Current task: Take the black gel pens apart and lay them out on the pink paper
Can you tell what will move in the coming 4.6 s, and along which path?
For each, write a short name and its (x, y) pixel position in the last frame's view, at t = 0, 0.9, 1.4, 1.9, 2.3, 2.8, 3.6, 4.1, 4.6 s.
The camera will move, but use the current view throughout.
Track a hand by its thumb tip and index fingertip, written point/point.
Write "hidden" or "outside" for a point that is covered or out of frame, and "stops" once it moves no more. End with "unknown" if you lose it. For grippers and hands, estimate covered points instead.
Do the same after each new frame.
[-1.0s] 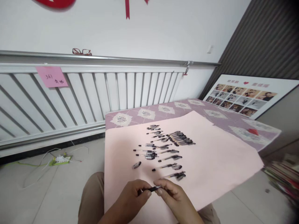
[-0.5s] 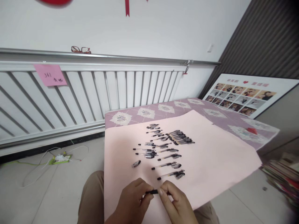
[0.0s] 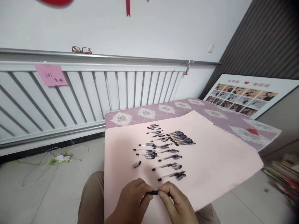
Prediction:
black gel pen: (149, 192) (148, 191) (148, 191) (148, 190) (147, 190) (143, 180) (124, 171) (115, 168) (119, 169)
clear pen cap with black clip: (137, 164) (137, 164) (137, 164) (137, 164) (137, 164) (137, 164) (137, 164) (140, 169) (145, 176)
left hand: (148, 195)/(153, 194) (146, 192)/(151, 190) (145, 191)/(151, 191) (145, 190)/(151, 190) (145, 189)/(150, 186) (144, 179)/(144, 179) (124, 169)/(125, 170) (116, 169)/(114, 167) (121, 169)/(120, 167)
right hand: (160, 190)/(159, 196) (159, 189)/(160, 198) (158, 189)/(158, 197) (157, 190)/(157, 197) (154, 188)/(153, 193) (158, 187)/(157, 187) (148, 174)/(145, 173) (136, 167)/(133, 167) (142, 175)/(142, 175)

